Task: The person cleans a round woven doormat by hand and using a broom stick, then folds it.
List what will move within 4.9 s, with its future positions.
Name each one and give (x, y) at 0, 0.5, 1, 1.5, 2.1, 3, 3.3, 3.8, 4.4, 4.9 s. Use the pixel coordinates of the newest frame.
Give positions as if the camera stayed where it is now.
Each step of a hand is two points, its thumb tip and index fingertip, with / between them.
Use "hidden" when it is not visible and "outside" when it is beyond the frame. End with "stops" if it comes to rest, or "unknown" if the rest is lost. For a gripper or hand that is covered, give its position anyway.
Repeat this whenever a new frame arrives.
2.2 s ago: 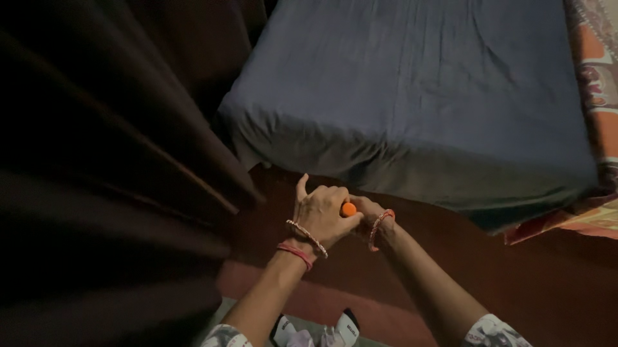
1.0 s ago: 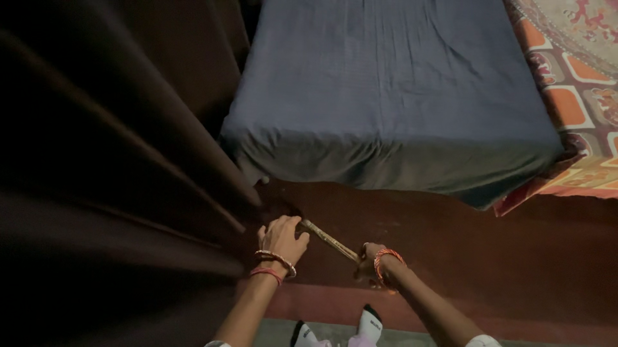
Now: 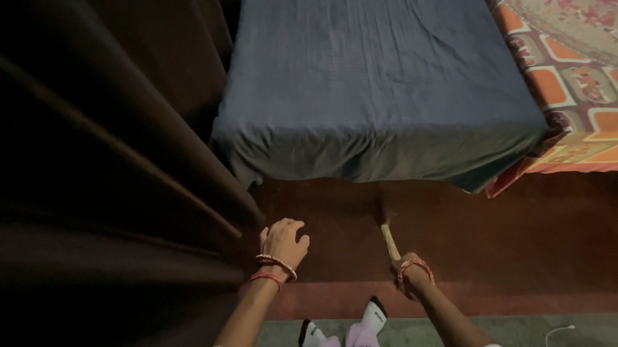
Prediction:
grass broom with orange handle: (390, 242) (317, 260) (375, 247) (320, 239) (356, 232) (334, 228) (370, 229) (348, 233) (382, 247) (339, 250)
left hand: (304, 236)/(299, 225) (310, 240)/(305, 227) (317, 241)/(313, 229) (320, 237)/(316, 226) (317, 242)/(312, 230) (308, 249)/(302, 242) (304, 238)/(300, 231) (322, 234)/(316, 226) (329, 239)/(324, 231) (329, 236)/(324, 228)
right hand: (393, 264)/(396, 275) (329, 277)/(334, 275) (383, 270)/(386, 278) (330, 270)/(338, 273) (369, 262)/(377, 273) (345, 253)/(354, 255) (377, 248)/(381, 255) (352, 269)/(359, 273) (394, 272)/(398, 281) (353, 282)/(359, 284)

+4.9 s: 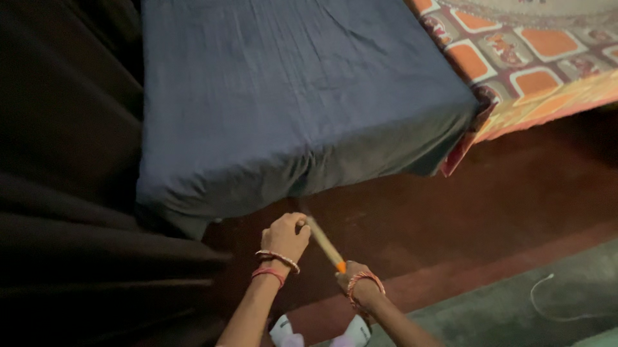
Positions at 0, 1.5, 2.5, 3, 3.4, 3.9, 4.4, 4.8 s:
grass broom with orange handle: (324, 243) (380, 265) (395, 239) (425, 216) (391, 225) (472, 224) (403, 220) (460, 223)
left hand: (306, 226)/(302, 218) (362, 226)/(361, 218) (392, 205)/(391, 199) (397, 200)/(394, 194) (401, 197)/(398, 192) (403, 196)/(401, 191) stops
right hand: (338, 275)/(345, 278) (404, 303)/(407, 317) (410, 269)/(416, 275) (429, 254)/(439, 255) (402, 247)/(407, 251) (466, 248)/(467, 261) (417, 247)/(421, 248) (461, 255)/(467, 259)

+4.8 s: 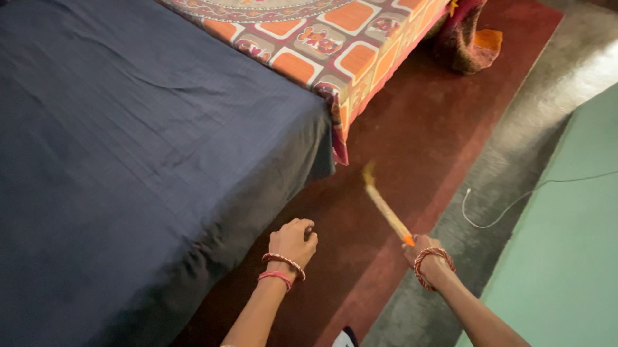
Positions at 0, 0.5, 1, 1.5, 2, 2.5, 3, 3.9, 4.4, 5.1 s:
grass broom with orange handle: (387, 213) (371, 257) (369, 226) (397, 241) (367, 251) (389, 230) (357, 244) (393, 262) (369, 277) (401, 270)
left hand: (313, 233)/(311, 226) (320, 229)/(318, 222) (319, 229)/(317, 222) (325, 225)/(325, 218) (336, 211)/(336, 205) (325, 202)/(327, 196) (319, 199)/(322, 195) (329, 202)/(333, 196) (365, 205)/(368, 200) (420, 202)/(424, 199)
right hand: (404, 245)/(412, 243) (429, 282)/(430, 283) (405, 267)/(412, 263) (424, 271)/(432, 275) (408, 279)/(415, 279) (407, 278)/(415, 270) (377, 278)/(385, 283) (409, 299)/(418, 310) (411, 318)/(420, 320) (435, 316)/(438, 317)

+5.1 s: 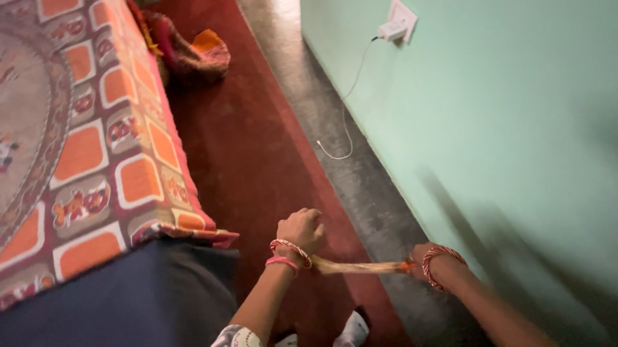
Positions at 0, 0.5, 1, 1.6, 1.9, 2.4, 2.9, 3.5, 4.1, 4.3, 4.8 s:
grass broom with orange handle: (362, 268) (366, 235) (373, 238) (408, 288) (419, 267) outside outside (412, 316) outside (427, 341) outside
left hand: (320, 224)/(318, 216) (326, 195)/(328, 189) (329, 196)/(334, 192) (352, 205)/(357, 198) (378, 209)/(385, 201) (409, 238)/(414, 226) (419, 255)/(429, 244) (429, 267)/(428, 262) (440, 289)/(454, 281) (449, 297)/(459, 286) (447, 298)/(459, 286)
right hand: (411, 270)/(412, 264) (407, 260)/(408, 250) (404, 274)/(408, 266) (448, 329)/(452, 325) (455, 334)/(460, 321) outside outside outside outside outside outside

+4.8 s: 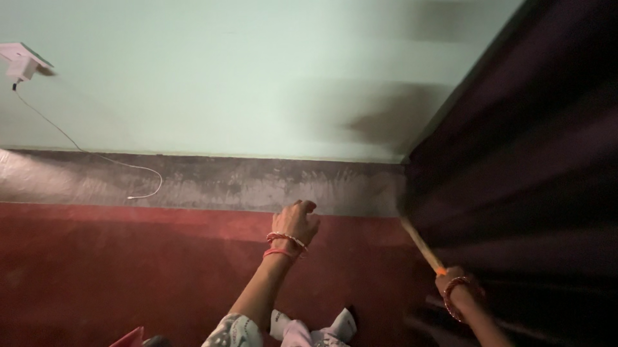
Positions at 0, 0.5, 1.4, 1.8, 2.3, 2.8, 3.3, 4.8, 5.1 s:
grass broom with orange handle: (423, 247) (356, 247) (350, 235) (396, 224) (337, 216) (379, 208) (307, 200) (223, 212) (249, 206)
left hand: (313, 218)/(314, 207) (313, 216)/(313, 207) (302, 218)/(303, 209) (295, 218)/(296, 209) (290, 215)/(289, 208) (276, 213)/(276, 207) (245, 206)/(246, 198) (164, 210)/(169, 207) (153, 218)/(156, 214)
right hand: (442, 277)/(448, 284) (402, 276)/(404, 267) (402, 267)/(400, 267) (403, 244)/(411, 246) (383, 238)/(381, 232) (395, 220)/(401, 230) (344, 217)/(344, 216) (248, 220)/(252, 219) (266, 225)/(271, 226)

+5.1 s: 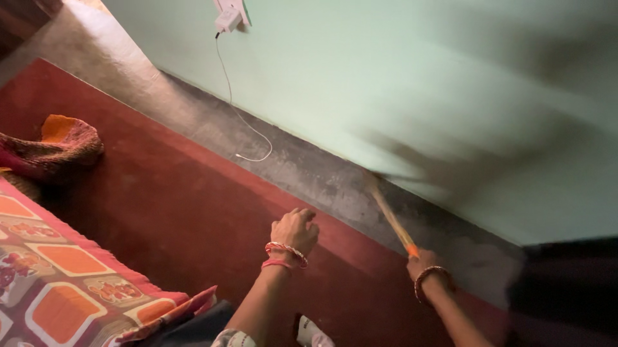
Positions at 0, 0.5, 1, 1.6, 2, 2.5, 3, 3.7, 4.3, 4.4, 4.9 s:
grass broom with orange handle: (393, 220) (343, 225) (378, 280) (396, 253) (355, 289) (353, 261) (302, 258) (314, 261) (368, 240) (340, 242) (345, 199)
left hand: (313, 225)/(312, 215) (310, 225)/(311, 215) (312, 232)/(313, 221) (309, 242)/(309, 231) (310, 246)/(310, 234) (295, 251)/(295, 242) (279, 254)/(278, 242) (273, 249)/(275, 241) (259, 241)/(260, 233) (259, 239)/(260, 231) (255, 225)/(256, 218)
right hand: (412, 257)/(412, 256) (376, 247)/(380, 243) (400, 295)/(407, 301) (421, 278)/(429, 282) (377, 306)/(384, 307) (376, 287)/(384, 286) (335, 277)/(338, 279) (345, 284)/(350, 283) (387, 260)/(394, 259) (366, 262)/(371, 264) (374, 226)/(380, 225)

